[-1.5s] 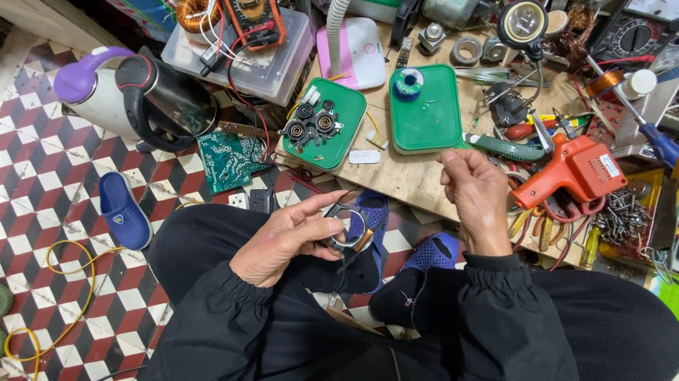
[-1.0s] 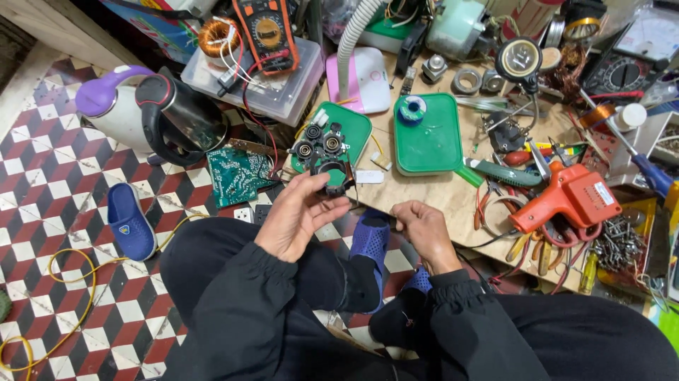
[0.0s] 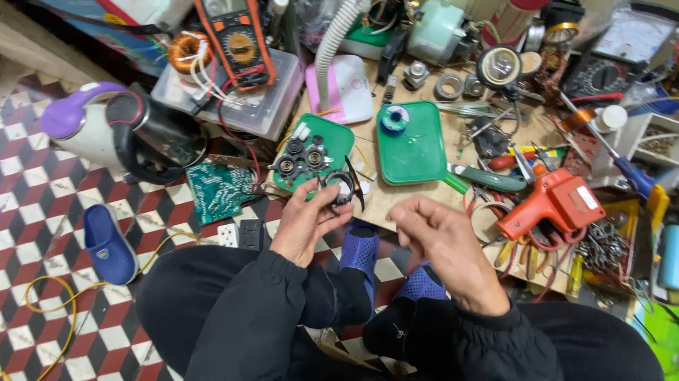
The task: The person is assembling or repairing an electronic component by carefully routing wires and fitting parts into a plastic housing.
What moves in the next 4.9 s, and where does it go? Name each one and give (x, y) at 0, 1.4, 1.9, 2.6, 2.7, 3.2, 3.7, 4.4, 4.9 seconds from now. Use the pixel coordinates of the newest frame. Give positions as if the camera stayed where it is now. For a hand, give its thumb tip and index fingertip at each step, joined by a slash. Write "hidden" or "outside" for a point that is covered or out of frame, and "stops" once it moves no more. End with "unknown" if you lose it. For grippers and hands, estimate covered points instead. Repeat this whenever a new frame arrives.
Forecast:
black plastic ring housing with copper wire coil: (339, 188) (342, 205) (353, 211) (367, 232) (365, 229) (327, 200) stops
left hand: (334, 188)/(326, 181) (333, 204)/(330, 199) (347, 214)/(337, 201) (362, 237)/(352, 212) (359, 232)/(352, 211) (309, 200)/(322, 204) (306, 205)/(317, 202) (312, 209)/(319, 200) (311, 211)/(319, 201)
right hand: (395, 211)/(391, 225) (369, 241)/(365, 249) (383, 222)/(377, 231) (405, 182)/(403, 194) (407, 187)/(405, 200) (392, 244)/(386, 251) (384, 268)/(379, 278) (381, 272)/(373, 283) (367, 276)/(360, 289)

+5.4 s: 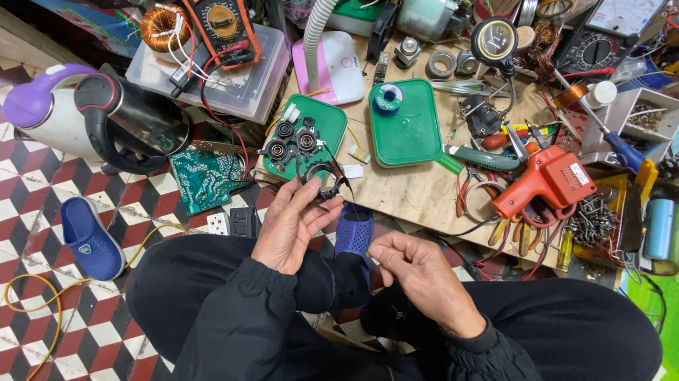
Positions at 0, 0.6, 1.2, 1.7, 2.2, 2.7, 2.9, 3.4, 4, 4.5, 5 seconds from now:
black plastic ring housing with copper wire coil: (324, 180) (333, 187) (356, 206) (358, 208) (360, 211) (361, 212) (354, 208) (342, 199) (336, 194) (335, 192) (346, 199)
left hand: (311, 187)/(317, 176) (319, 193)/(320, 178) (351, 213)/(342, 189) (351, 213)/(345, 190) (351, 214)/(347, 194) (352, 216)/(348, 194) (344, 211)/(342, 191) (332, 203)/(328, 191) (326, 197)/(325, 191) (322, 197)/(326, 190) (340, 204)/(330, 188)
right hand: (377, 252)/(370, 265) (399, 210)/(387, 213) (389, 152)/(383, 161) (386, 158)/(381, 166) (392, 155)/(386, 161) (383, 160)/(380, 168) (385, 169)/(383, 181) (371, 204)/(365, 210) (365, 216)/(356, 221) (367, 228)/(358, 231) (379, 194)/(371, 213)

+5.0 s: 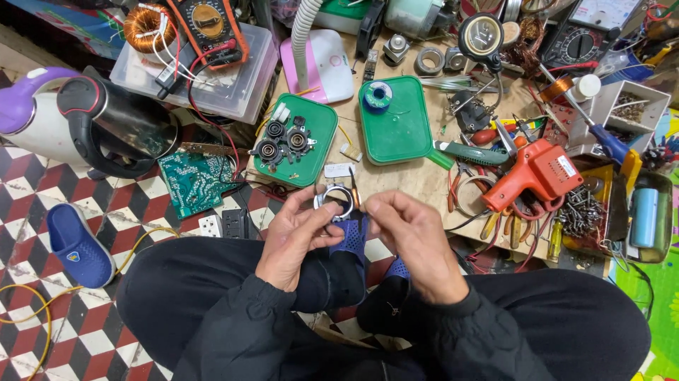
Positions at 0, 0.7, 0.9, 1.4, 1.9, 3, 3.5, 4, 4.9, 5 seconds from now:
black plastic ring housing with copper wire coil: (337, 202) (348, 212) (341, 203) (329, 195) (328, 193) (330, 195) (335, 199) (368, 222) (384, 244) (375, 239)
left hand: (331, 207)/(321, 191) (336, 214)/(336, 198) (331, 209)/(329, 195) (315, 202)/(315, 188) (313, 199)/(316, 190) (325, 209)/(314, 183) (329, 216)/(318, 182) (352, 252)/(359, 218) (369, 270)/(371, 238) (370, 262)/(360, 227)
right hand: (369, 197)/(363, 216) (370, 178)/(365, 185) (360, 203)/(355, 210) (361, 236)/(354, 240) (369, 232)/(364, 241) (377, 248)/(369, 249) (392, 238)/(382, 240) (418, 237)/(406, 239) (399, 194)/(395, 197) (391, 201)/(387, 206)

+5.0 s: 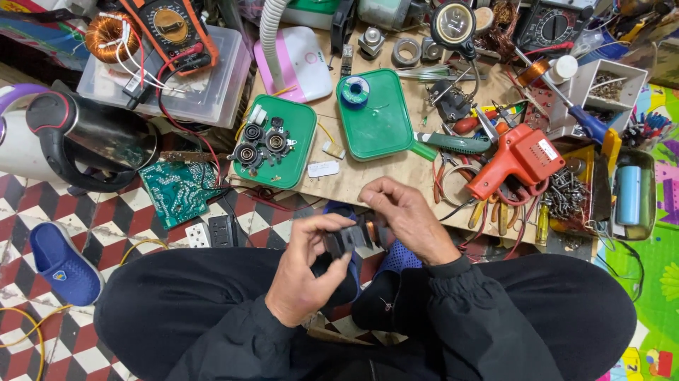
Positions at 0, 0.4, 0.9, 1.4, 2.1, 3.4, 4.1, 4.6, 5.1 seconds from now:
black plastic ring housing with copper wire coil: (351, 237) (314, 206) (313, 210) (324, 213) (337, 224) (317, 211) (305, 207) (309, 206) (309, 212)
left hand: (347, 261)/(334, 226) (315, 223)/(297, 188) (314, 212)/(306, 200) (333, 217)/(317, 209) (348, 233)/(333, 214) (315, 206)/(318, 208) (290, 203)/(324, 194) (295, 202)/(328, 197) (310, 207)/(311, 197)
right hand: (368, 198)/(364, 203) (351, 220)/(346, 226) (347, 221)/(342, 231) (363, 207)/(358, 218) (345, 173)/(344, 184) (347, 220)/(344, 228) (337, 234)/(330, 239) (328, 244)/(319, 247) (347, 224)/(340, 228)

